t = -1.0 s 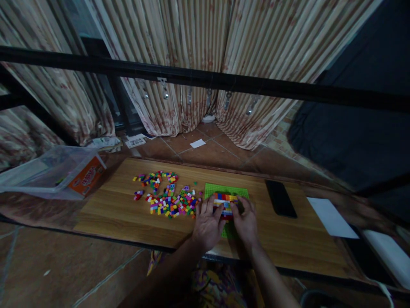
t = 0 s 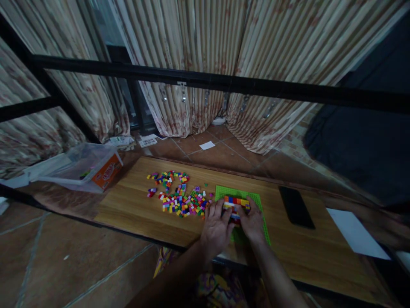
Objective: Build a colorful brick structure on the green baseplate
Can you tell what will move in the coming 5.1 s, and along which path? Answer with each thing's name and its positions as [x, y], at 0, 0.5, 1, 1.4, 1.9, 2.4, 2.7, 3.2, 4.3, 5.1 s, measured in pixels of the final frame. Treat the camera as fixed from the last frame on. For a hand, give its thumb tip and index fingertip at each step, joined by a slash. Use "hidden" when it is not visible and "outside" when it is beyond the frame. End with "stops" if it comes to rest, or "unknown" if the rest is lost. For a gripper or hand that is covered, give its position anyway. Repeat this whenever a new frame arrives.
purple brick: [197, 189] [197, 189] [197, 189] [197, 189] [197, 192] [228, 224] [257, 221] [253, 214] [231, 207] [232, 207]
left hand: [232, 226]/[232, 209] [200, 218]/[203, 205] [179, 221]/[184, 213] [175, 220]/[179, 215] stops

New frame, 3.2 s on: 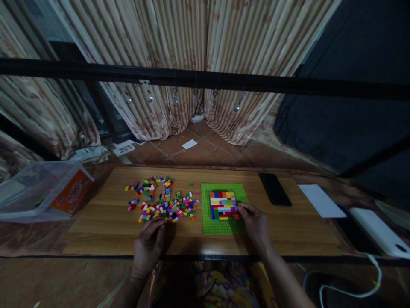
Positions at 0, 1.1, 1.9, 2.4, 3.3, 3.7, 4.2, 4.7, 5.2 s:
purple brick: [239, 205] [217, 203] [219, 203] [218, 203] hidden hidden hidden hidden hidden
lime green brick: [177, 195] [177, 195] [177, 195] [177, 195] [177, 195] [177, 195] [177, 195] [184, 217] [211, 211]
left hand: [165, 228]/[167, 223] [164, 228]/[167, 223] [163, 228]/[167, 223] [163, 228]/[167, 223] [164, 228]/[168, 223] [164, 229]/[168, 224] [163, 229]/[168, 225] [170, 233]/[174, 220] [209, 216]/[213, 212]
right hand: [239, 206]/[237, 205] [218, 204]/[216, 203] [221, 202]/[219, 201] [219, 203]/[218, 200] [220, 199]/[229, 190] [223, 198]/[229, 187] [183, 197]/[172, 201] [186, 218]/[184, 219] [222, 215]/[219, 220]

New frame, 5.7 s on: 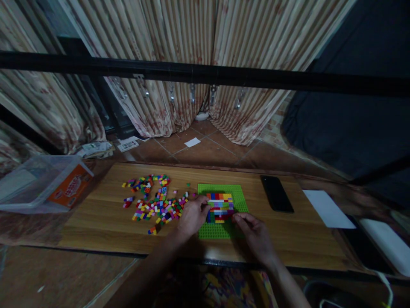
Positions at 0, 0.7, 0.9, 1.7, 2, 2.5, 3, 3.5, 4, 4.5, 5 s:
left hand: [208, 207]/[211, 204] [209, 201]/[207, 195] [209, 201]/[207, 194] [178, 214]/[175, 202] [154, 232]/[134, 214] [166, 215]/[152, 199] [125, 188]/[122, 180] [145, 183]/[152, 178] [139, 185]/[151, 184] [125, 194]/[133, 187] [129, 212]/[130, 201]
right hand: [236, 217]/[232, 219] [227, 199]/[231, 192] [227, 200]/[230, 193] [233, 203]/[237, 197] [213, 204]/[221, 190] [169, 195]/[177, 185] [170, 176]/[172, 169] [149, 180]/[147, 175] [157, 180]/[153, 180] [167, 193]/[162, 191] [165, 192]/[163, 195]

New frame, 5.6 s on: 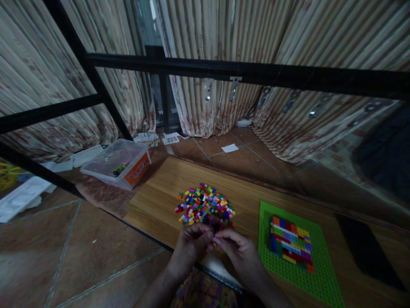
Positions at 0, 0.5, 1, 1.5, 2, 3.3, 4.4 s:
small pink brick: [213, 239] [207, 227] hidden hidden hidden hidden hidden
light blue brick: hidden hidden hidden [214, 203] [247, 235] [279, 233] hidden
left hand: [215, 232]/[214, 237] [208, 227]/[207, 232] [199, 210]/[203, 213] [193, 206]/[199, 203] [206, 208]/[209, 206] [270, 248]/[273, 232] [280, 257]/[279, 237]
right hand: [217, 238]/[212, 242] [210, 230]/[204, 231] [220, 205]/[211, 202] [215, 205]/[211, 205] [250, 239]/[245, 230] [287, 235]/[277, 231] [285, 251]/[272, 231]

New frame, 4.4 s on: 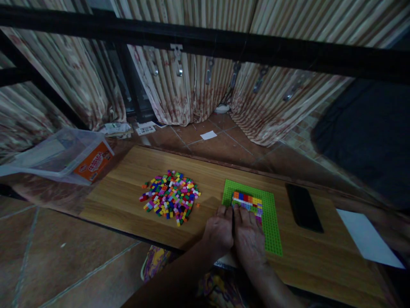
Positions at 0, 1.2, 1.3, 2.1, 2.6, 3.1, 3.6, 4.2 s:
orange brick: hidden hidden hidden [167, 192] [236, 221] [241, 208] [240, 207] hidden
left hand: [235, 227]/[237, 210] [146, 222]/[154, 213] [144, 222]/[148, 208] [146, 214]/[148, 209] [147, 211]/[146, 201] [219, 221]/[225, 208] [228, 221]/[238, 207] [226, 220]/[233, 205]
right hand: [239, 221]/[230, 206] [175, 203]/[169, 200] [171, 196]/[165, 195] [168, 195]/[166, 193] [239, 223]/[237, 217] [244, 208]/[240, 206] [246, 208]/[241, 206] [249, 211]/[244, 210]

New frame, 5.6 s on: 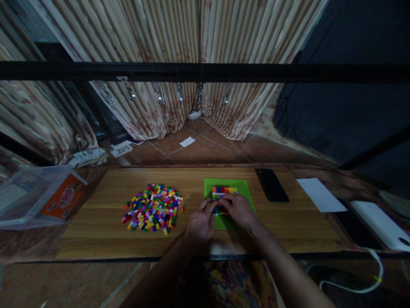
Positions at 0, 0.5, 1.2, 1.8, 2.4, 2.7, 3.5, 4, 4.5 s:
teal brick: hidden hidden hidden hidden hidden hidden [159, 204] [172, 217] [199, 232]
left hand: [212, 215]/[218, 202] [213, 215]/[218, 203] [215, 220]/[219, 203] [216, 223]/[219, 203] [155, 239]/[158, 230] [155, 234]/[158, 226] [149, 226]/[150, 217] [170, 219]/[173, 219] [200, 233]/[201, 235]
right hand: [221, 199]/[218, 205] [222, 198]/[220, 201] [226, 200]/[221, 195] [226, 203]/[224, 198] [184, 215]/[181, 213] [157, 197]/[147, 197] [161, 207]/[159, 203] [173, 222]/[171, 215] [201, 229]/[198, 232]

